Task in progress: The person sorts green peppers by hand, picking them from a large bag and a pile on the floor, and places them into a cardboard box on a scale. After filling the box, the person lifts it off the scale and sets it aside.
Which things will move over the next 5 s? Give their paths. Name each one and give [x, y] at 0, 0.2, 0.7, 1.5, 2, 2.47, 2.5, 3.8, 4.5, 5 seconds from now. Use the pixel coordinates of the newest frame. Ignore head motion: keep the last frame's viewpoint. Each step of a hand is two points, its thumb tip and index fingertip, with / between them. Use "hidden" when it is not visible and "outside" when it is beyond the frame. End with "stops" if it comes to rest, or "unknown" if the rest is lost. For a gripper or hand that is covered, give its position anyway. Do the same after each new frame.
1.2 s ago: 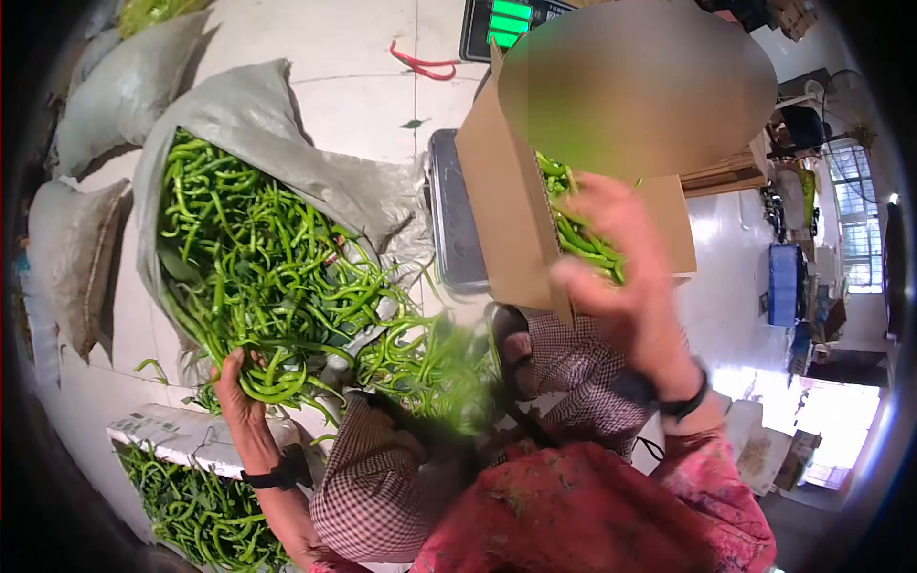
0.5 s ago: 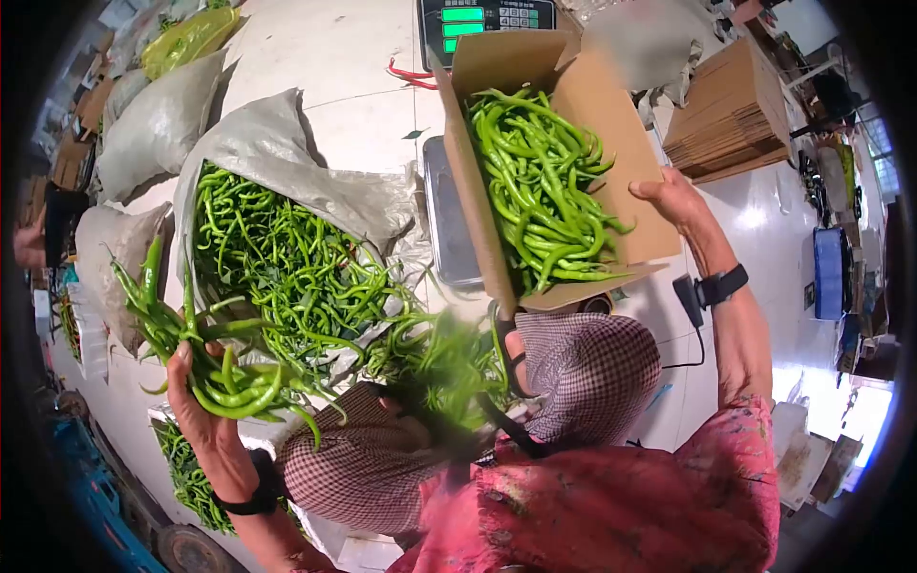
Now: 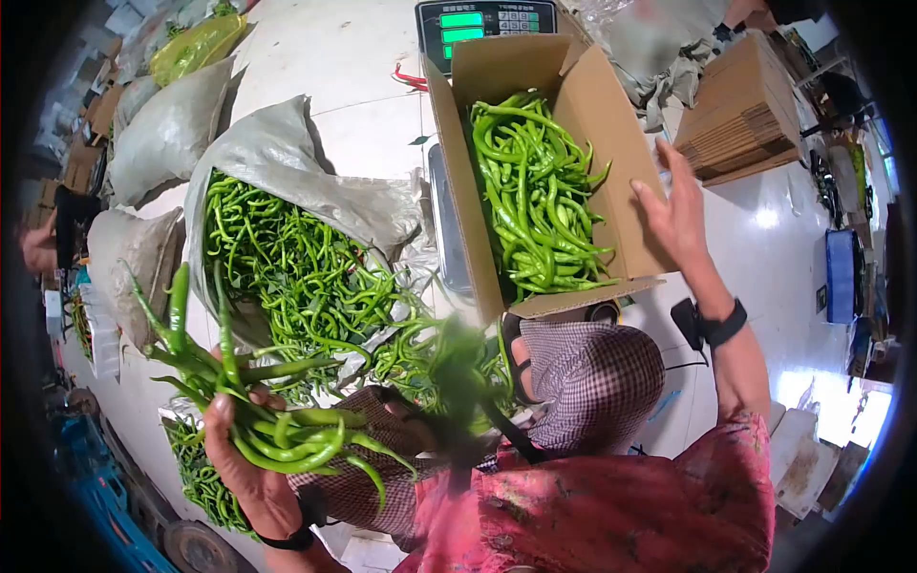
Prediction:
open cardboard box of peppers: [545, 183] [548, 183] [538, 178] [527, 190] stops
bunch of green peppers: [258, 401] [274, 402] [278, 375] [278, 358] [274, 399] [317, 454] [317, 454] [332, 453] [350, 436] [370, 441]
curved green peppers: hidden hidden hidden hidden hidden hidden hidden hidden [343, 374] [364, 388]
left hand: [216, 395]/[220, 358] [241, 400]/[238, 353] [258, 378]/[255, 337] [259, 368]/[266, 333] [243, 413]/[267, 362] [288, 459]/[312, 404] [291, 458]/[314, 407] [307, 464]/[298, 412] [360, 453]/[356, 406] [373, 445]/[370, 398]
right hand: [641, 182]/[663, 145] [590, 319]/[590, 284] [576, 324]/[551, 303] [544, 338]/[530, 315] [458, 363]/[443, 354] [351, 444]/[351, 428] [348, 452]/[348, 437] [630, 265]/[562, 239] [419, 424]/[418, 407] [355, 421]/[350, 400]

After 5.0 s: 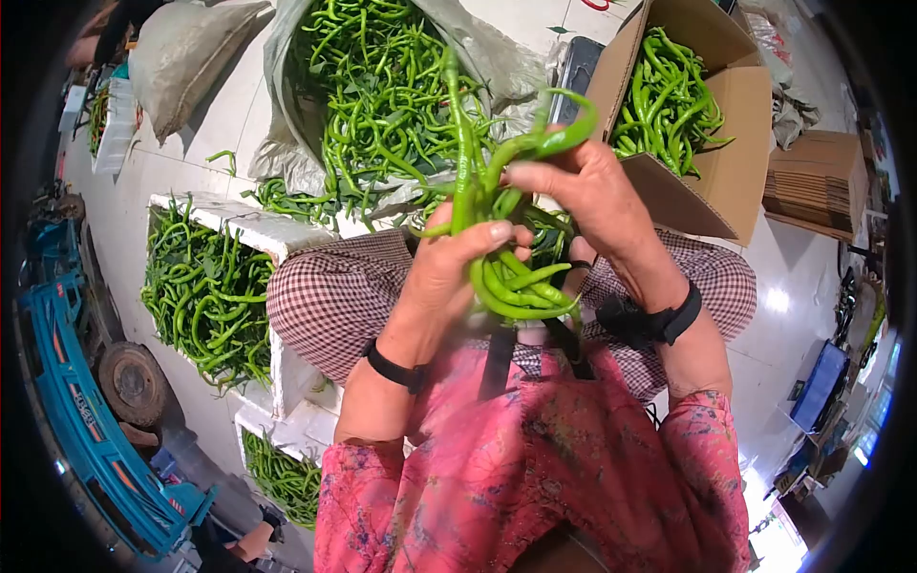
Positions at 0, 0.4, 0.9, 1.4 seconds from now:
bunch of green peppers: [487, 229] [486, 229] [456, 228] [450, 213]
curved green peppers: [552, 142] [557, 131] [608, 176] [681, 140]
left hand: [505, 226]/[505, 181] [497, 212]/[505, 189] [439, 200]/[448, 165] [435, 190]/[436, 171]
right hand: [516, 176]/[507, 159] [541, 149]/[533, 140] [646, 87]/[611, 76] [754, 69]/[731, 45]

